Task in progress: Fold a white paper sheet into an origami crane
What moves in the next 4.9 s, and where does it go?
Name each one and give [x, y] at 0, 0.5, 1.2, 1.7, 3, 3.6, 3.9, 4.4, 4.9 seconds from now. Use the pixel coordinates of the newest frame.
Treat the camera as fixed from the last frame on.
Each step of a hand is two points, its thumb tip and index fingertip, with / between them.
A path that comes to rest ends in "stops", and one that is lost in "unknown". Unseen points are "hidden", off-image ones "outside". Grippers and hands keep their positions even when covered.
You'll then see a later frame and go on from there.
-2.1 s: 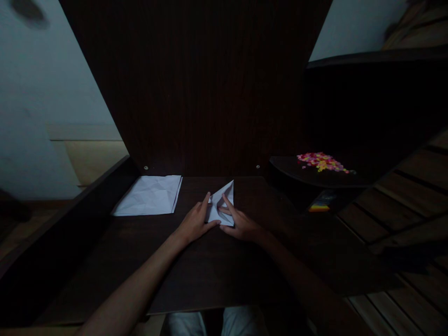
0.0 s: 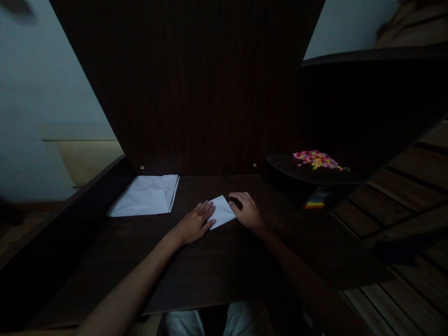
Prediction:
folded white origami paper: [221, 211] [217, 214] [217, 210] [218, 212] [216, 228] [218, 222] [216, 219] [224, 208] [218, 202]
left hand: [215, 223]/[217, 209] [217, 227]/[221, 209] [208, 220]/[210, 201] [203, 213]/[207, 206] [214, 212]/[215, 208] [215, 212]/[212, 216] [212, 208]/[212, 210] [208, 203]/[208, 204] [203, 199]/[202, 199]
right hand: [231, 202]/[227, 197] [221, 219]/[215, 201] [222, 213]/[221, 199] [223, 214]/[226, 191] [220, 217]/[220, 216] [221, 210]/[224, 211] [222, 209]/[225, 211] [231, 199]/[232, 202] [229, 200]/[229, 204]

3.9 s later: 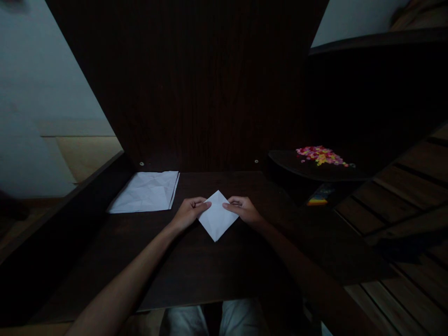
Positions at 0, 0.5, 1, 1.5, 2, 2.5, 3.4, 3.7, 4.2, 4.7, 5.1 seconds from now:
folded white origami paper: [217, 216] [224, 205] [218, 199] [216, 204] [216, 206] [214, 213] [218, 214] [219, 215] [220, 214] [215, 210] [216, 210]
left hand: [213, 204]/[212, 207] [209, 200]/[208, 200] [204, 196]/[202, 195] [206, 198]/[208, 199] [206, 198]/[207, 200] [212, 208]/[208, 193] [215, 224]/[221, 210] [217, 222]/[222, 208] [220, 223]/[221, 207] [218, 222]/[217, 202] [219, 222]/[218, 204]
right hand: [223, 206]/[225, 208] [232, 195]/[233, 199] [230, 197]/[230, 201] [229, 198]/[229, 206] [227, 199]/[227, 205] [228, 207]/[223, 199] [226, 210]/[223, 209] [225, 210]/[222, 203] [226, 210]/[224, 210] [222, 214]/[216, 210] [222, 215]/[215, 211]

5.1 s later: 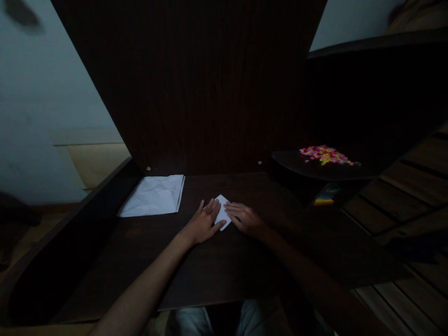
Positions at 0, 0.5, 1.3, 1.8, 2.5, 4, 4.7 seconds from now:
left hand: [226, 224]/[223, 206] [225, 228]/[225, 207] [207, 216]/[218, 204] [205, 212]/[218, 201] [212, 213]/[217, 210] [223, 225]/[223, 208] [224, 225]/[226, 210]
right hand: [229, 217]/[221, 213] [227, 219]/[220, 214] [227, 222]/[223, 214] [227, 222]/[222, 215] [226, 226]/[221, 217] [230, 217]/[225, 208] [234, 208]/[229, 201]

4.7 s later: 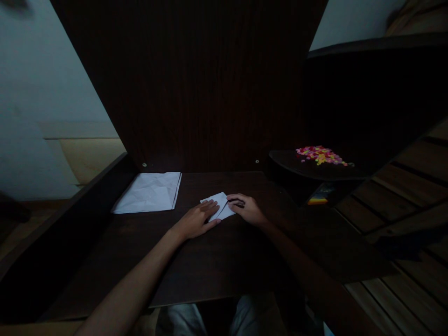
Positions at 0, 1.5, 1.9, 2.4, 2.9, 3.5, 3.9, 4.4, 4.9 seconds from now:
folded white origami paper: [220, 206] [219, 202] [218, 192] [221, 209] [223, 215] [225, 214] [227, 216] [224, 214] [226, 206]
left hand: [219, 222]/[222, 208] [215, 216]/[222, 205] [209, 200]/[214, 195] [217, 208]/[216, 213] [219, 214]/[220, 217] [217, 211]/[222, 205] stops
right hand: [230, 206]/[226, 199] [227, 207]/[223, 206] [234, 199]/[235, 186] [230, 200]/[229, 194] [228, 207]/[227, 203] [231, 202]/[227, 198] [233, 201]/[229, 202] [229, 208]/[228, 198] [235, 197]/[233, 191]

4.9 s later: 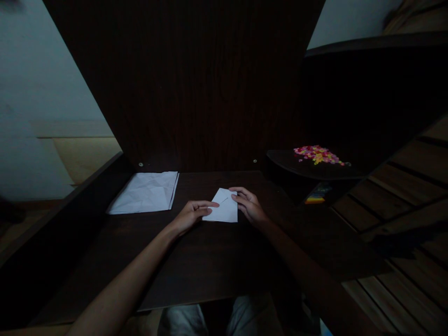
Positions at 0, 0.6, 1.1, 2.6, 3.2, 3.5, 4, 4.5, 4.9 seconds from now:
folded white origami paper: [223, 206] [218, 196] [218, 202] [219, 211] [221, 218] [221, 221] [222, 216] [222, 217] [223, 220]
left hand: [214, 212]/[218, 206] [212, 207]/[212, 197] [215, 210]/[215, 199] [218, 209]/[216, 206] [219, 212]/[221, 205] [216, 211]/[218, 203] [219, 212]/[217, 197] [219, 213]/[219, 204] [221, 213]/[224, 209]
right hand: [232, 197]/[230, 191] [230, 205]/[228, 186] [227, 211]/[224, 203] [225, 206]/[225, 196] [224, 210]/[222, 204] [227, 208]/[220, 207] [223, 213]/[220, 200] [226, 204]/[223, 204] [222, 209]/[222, 209]

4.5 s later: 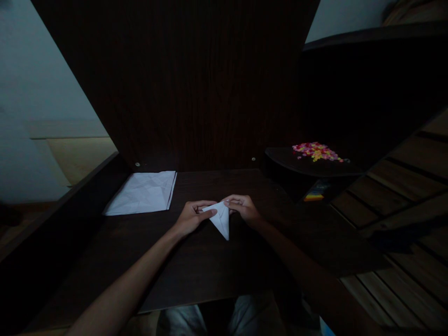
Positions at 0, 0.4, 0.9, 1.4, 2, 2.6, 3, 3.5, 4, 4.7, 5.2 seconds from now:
left hand: [218, 212]/[218, 204] [219, 212]/[222, 209] [217, 211]/[220, 210] [211, 203]/[214, 203] [214, 207]/[209, 201] [216, 207]/[214, 197] [214, 206]/[214, 202] [216, 205]/[217, 207] [214, 204]/[215, 207] [215, 206]/[215, 209] [217, 207]/[219, 204]
right hand: [224, 203]/[222, 203] [221, 208]/[221, 209] [222, 207]/[220, 209] [222, 208]/[219, 201] [224, 202]/[223, 198] [222, 208]/[220, 199] [223, 206]/[221, 201] [224, 206]/[222, 204] [225, 204]/[224, 203] [226, 205]/[230, 208] [226, 205]/[228, 206]

